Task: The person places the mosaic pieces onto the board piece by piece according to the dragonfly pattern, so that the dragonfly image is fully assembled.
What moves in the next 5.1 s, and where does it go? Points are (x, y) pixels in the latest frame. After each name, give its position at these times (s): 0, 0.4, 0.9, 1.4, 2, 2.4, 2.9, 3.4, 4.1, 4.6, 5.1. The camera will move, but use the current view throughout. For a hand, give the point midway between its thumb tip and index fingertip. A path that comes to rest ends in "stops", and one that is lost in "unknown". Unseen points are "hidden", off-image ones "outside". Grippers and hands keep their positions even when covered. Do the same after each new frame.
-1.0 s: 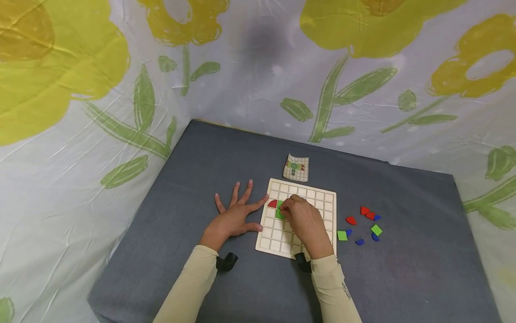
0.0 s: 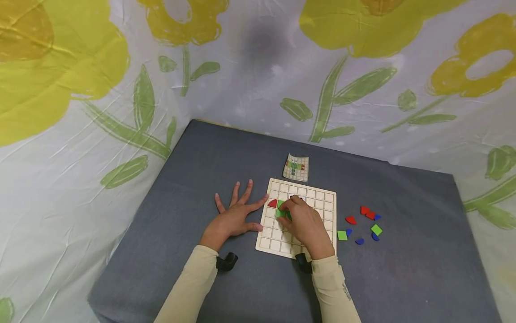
red quarter-circle tile: (370, 214) (370, 214) (370, 214) (370, 214) (370, 214) (370, 214) (370, 215) (371, 217) (372, 218) (371, 219) (359, 214)
right hand: (274, 215) (272, 216) (279, 211) (316, 205) (359, 210) (362, 214) (363, 216) (362, 218) (361, 219) (361, 220) (352, 211)

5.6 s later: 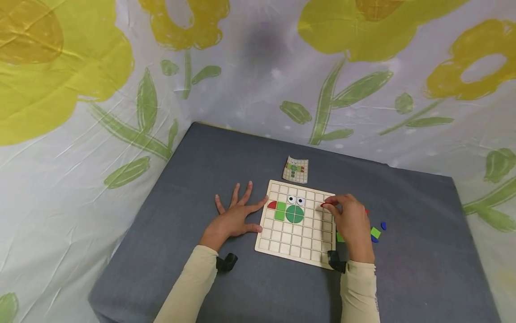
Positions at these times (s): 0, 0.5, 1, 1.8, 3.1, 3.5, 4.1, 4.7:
red quarter-circle tile: (322, 205) (299, 204) (278, 207) (269, 214) stops
right hand: (317, 205) (296, 204) (276, 207) (265, 211) (264, 211) (263, 212) (263, 214) (277, 211)

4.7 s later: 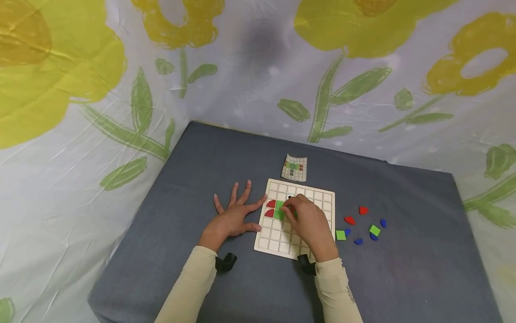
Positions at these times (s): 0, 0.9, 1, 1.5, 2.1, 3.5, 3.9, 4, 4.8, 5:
green square tile: (375, 231) (374, 230) (374, 230) (374, 230) (374, 229) (332, 210) (317, 209) (315, 210) (308, 211) (308, 211)
right hand: (276, 210) (339, 210) (346, 211) (368, 224) (368, 229) (328, 210) (312, 208) (310, 208) (303, 209) (303, 209)

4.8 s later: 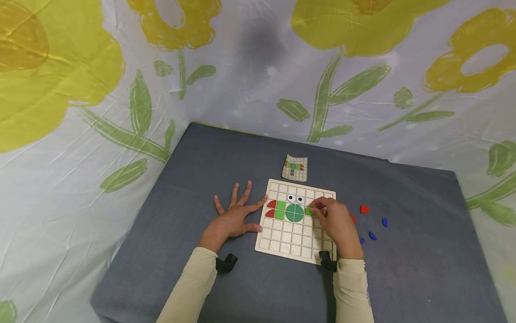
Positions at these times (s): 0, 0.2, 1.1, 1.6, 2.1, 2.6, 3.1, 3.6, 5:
red quarter-circle tile: (365, 209) (365, 209) (365, 209) (365, 209) (365, 209) (364, 209) (364, 208) (361, 208) (322, 212)
right hand: (303, 209) (303, 209) (302, 210) (309, 205) (352, 204) (356, 210) (356, 209) (351, 209) (313, 212)

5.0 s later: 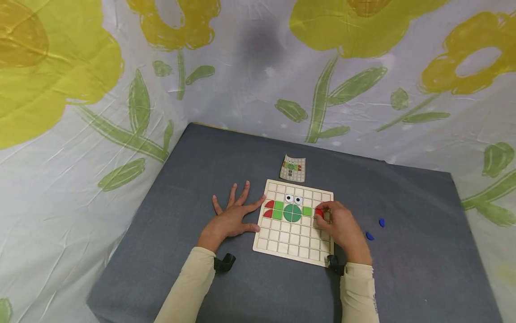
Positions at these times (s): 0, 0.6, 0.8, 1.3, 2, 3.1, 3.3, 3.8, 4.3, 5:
right hand: (311, 212) (308, 213) (307, 213) (307, 213) (307, 214) (332, 220) (333, 224) (333, 233) (334, 234) (337, 232)

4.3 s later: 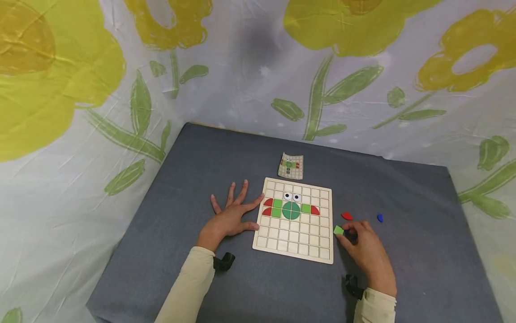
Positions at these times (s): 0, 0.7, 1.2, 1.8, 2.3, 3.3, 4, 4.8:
green square tile: (339, 231) (339, 229) (329, 219) (306, 215) stops
right hand: (332, 231) (335, 229) (325, 219) (302, 216) (300, 216) (300, 218) (309, 213) (337, 213)

